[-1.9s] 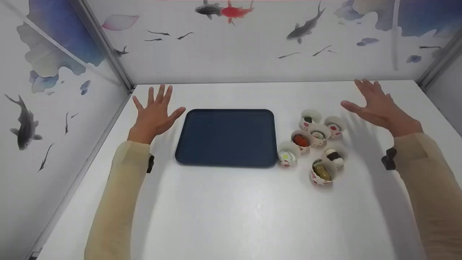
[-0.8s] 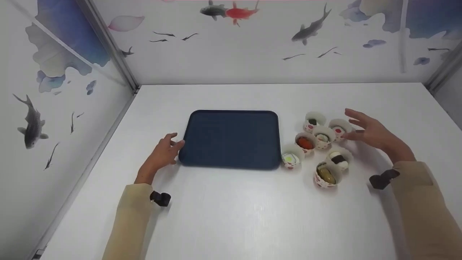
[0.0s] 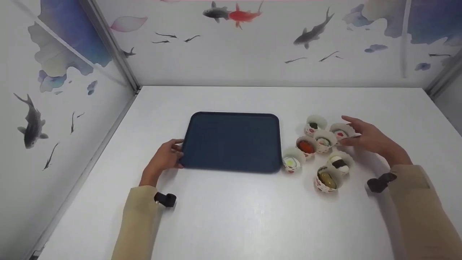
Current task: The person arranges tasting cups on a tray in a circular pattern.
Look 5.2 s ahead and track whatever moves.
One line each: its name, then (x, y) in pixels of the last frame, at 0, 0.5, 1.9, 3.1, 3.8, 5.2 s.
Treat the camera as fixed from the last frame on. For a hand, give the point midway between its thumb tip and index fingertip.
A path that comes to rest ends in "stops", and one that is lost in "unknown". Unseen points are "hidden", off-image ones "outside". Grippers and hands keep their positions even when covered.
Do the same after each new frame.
paper cup with red-centered sushi roll: (342, 134) (345, 126) (291, 108) (247, 115) (236, 118) (232, 118)
right hand: (341, 130) (345, 121) (292, 106) (250, 115) (241, 117) (259, 96)

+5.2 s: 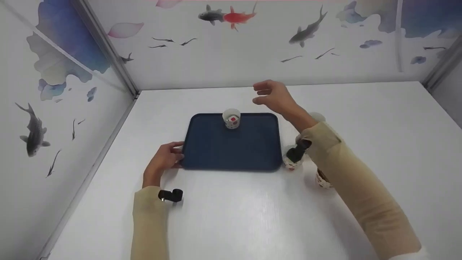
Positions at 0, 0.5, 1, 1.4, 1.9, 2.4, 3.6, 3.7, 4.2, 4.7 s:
paper cup with seaweed-banded white sushi: (340, 159) (340, 159) (340, 159) (340, 159) (340, 159) (340, 159) (344, 157) (345, 154) (339, 145) (322, 134)
right hand: (257, 95) (288, 96) (309, 114) (324, 131) (336, 148) (340, 158) (339, 157) (341, 155) (335, 145) (321, 134)

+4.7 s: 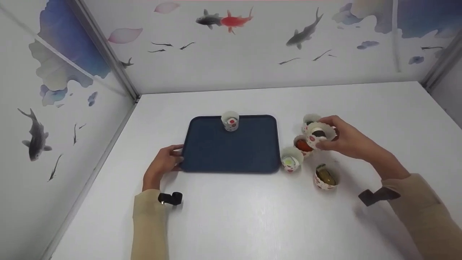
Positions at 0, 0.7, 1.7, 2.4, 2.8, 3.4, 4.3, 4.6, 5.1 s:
paper cup with seaweed-banded white sushi: (320, 135) (294, 130) (259, 126) (248, 128) (244, 130) stops
right hand: (319, 135) (294, 130) (261, 126) (251, 128) (247, 131) (246, 129) (252, 126) (262, 125) (283, 134)

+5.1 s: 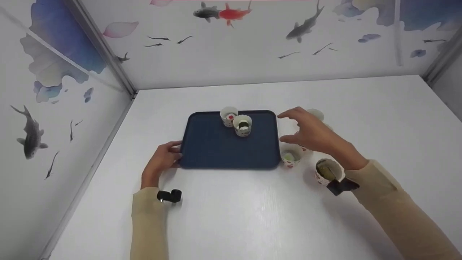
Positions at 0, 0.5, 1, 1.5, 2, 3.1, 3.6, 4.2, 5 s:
paper cup with golden-brown sushi: (328, 172) (328, 172) (328, 172) (328, 172) (328, 171) (322, 164) (302, 155) (276, 152) (252, 149)
right hand: (283, 130) (297, 149) (312, 163) (322, 167) (325, 172) (319, 164) (301, 156) (277, 153) (255, 150)

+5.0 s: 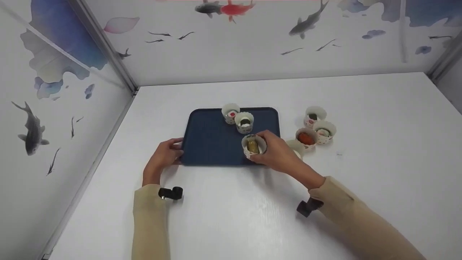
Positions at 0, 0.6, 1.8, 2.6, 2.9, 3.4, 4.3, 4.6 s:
paper cup with golden-brown sushi: (254, 147) (246, 142) (241, 137) stops
right hand: (257, 148) (248, 143) (243, 140) (246, 140) (250, 141) (267, 135) (316, 111) (325, 114)

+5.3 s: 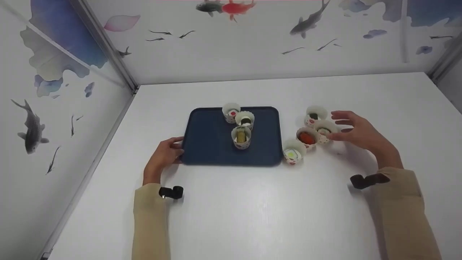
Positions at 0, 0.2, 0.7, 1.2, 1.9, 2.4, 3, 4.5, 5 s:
paper cup with pale pink sushi roll: (326, 131) (326, 131) (325, 131) (329, 128) (323, 119) (303, 122) (271, 127) (223, 143) (222, 143)
right hand: (331, 126) (328, 130) (326, 132) (330, 128) (324, 119) (306, 121) (272, 125) (224, 143) (224, 142)

